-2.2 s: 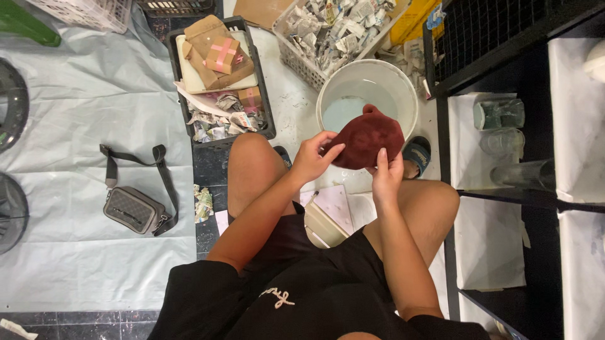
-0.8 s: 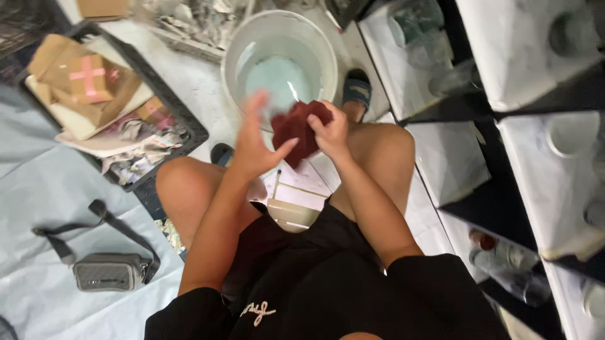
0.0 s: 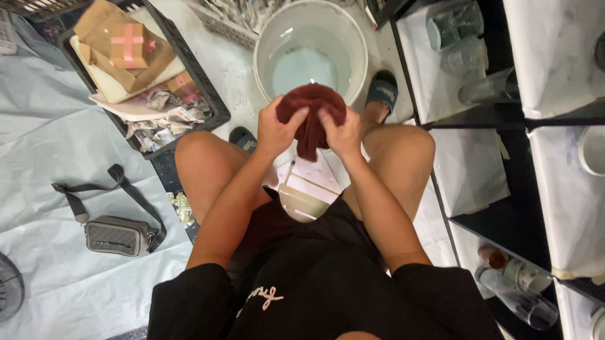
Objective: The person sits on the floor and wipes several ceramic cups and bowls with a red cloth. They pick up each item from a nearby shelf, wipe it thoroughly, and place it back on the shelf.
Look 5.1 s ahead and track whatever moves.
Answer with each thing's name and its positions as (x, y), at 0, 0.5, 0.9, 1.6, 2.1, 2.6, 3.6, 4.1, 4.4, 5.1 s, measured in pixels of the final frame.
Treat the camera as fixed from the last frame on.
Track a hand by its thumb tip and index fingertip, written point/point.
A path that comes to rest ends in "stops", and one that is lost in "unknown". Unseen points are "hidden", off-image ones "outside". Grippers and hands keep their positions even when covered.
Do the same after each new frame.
red cloth: (311, 113) (313, 114) (374, 136) (423, 192) (392, 169) (394, 201) (441, 191) (428, 195) (429, 197) (397, 178)
blue and white patterned dish: hidden hidden hidden hidden (596, 172) (590, 136) outside stops
white ceramic cup: outside outside outside outside outside outside outside outside outside (352, 1)
left hand: (303, 111)/(301, 103) (294, 103)/(298, 98) (346, 128)/(356, 111) (407, 172)/(407, 163) (383, 143)/(395, 142) (387, 175)/(392, 182) (468, 182)/(481, 167) outside outside (332, 6)/(336, 13)
right hand: (321, 113)/(323, 104) (333, 119)/(331, 104) (396, 149)/(394, 134) (433, 208)/(432, 193) (597, 207)/outside outside (430, 193)/(441, 163) (445, 205)/(442, 172) (445, 203)/(438, 172) (411, 181)/(402, 157)

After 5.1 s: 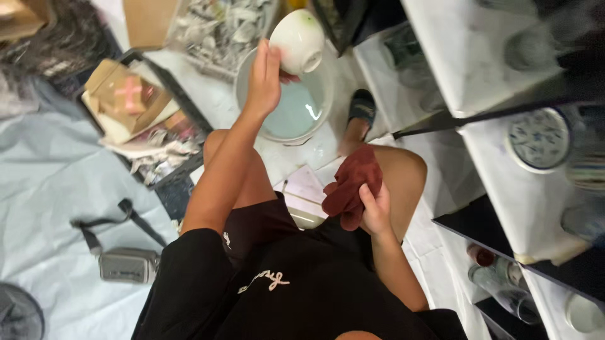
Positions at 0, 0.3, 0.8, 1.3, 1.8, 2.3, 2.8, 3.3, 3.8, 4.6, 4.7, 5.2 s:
red cloth: (353, 185) (339, 177) (306, 108) (266, 148) (321, 91) (262, 144) (309, 104) (228, 135) (268, 138) (248, 148) (255, 152) (274, 132)
white ceramic cup: (298, 42) (278, 68) (266, 133) (248, 136) (249, 131) (233, 135) (235, 137) (240, 158) (240, 146) (211, 154) (207, 155) (221, 137)
left hand: (272, 47)/(280, 52) (254, 60)/(271, 74) (244, 121)/(248, 128) (228, 132)/(252, 115) (216, 130)/(241, 114) (223, 139)/(237, 112) (205, 139)/(231, 119) (219, 149)/(241, 120) (218, 135)/(246, 121) (183, 140)/(232, 124) (178, 143)/(225, 125) (192, 135)/(222, 111)
right hand: (363, 185)/(356, 166) (353, 173)/(343, 162) (321, 130)/(316, 109) (262, 168)/(265, 148) (342, 94)/(316, 83) (262, 173)/(260, 160) (321, 98)/(320, 90) (256, 167)/(238, 146) (276, 138)/(285, 124) (253, 169)/(257, 133) (267, 163)/(267, 144) (274, 94)/(277, 86)

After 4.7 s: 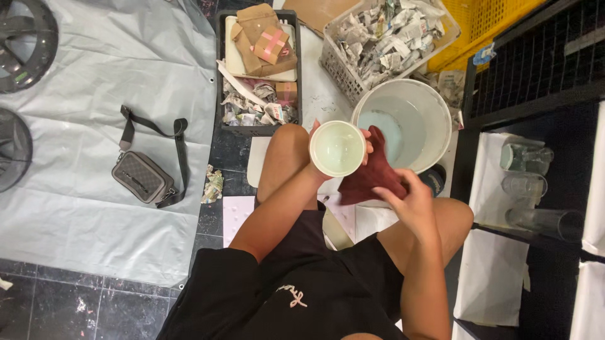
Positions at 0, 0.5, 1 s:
red cloth: (372, 174) (397, 169) (354, 123)
white ceramic cup: (337, 148) (349, 139) hidden
left hand: (314, 119)/(367, 135) (323, 118)/(364, 119) (335, 122)/(367, 123)
right hand: (376, 189)/(389, 175) (428, 141)/(432, 136) (350, 200)/(351, 182)

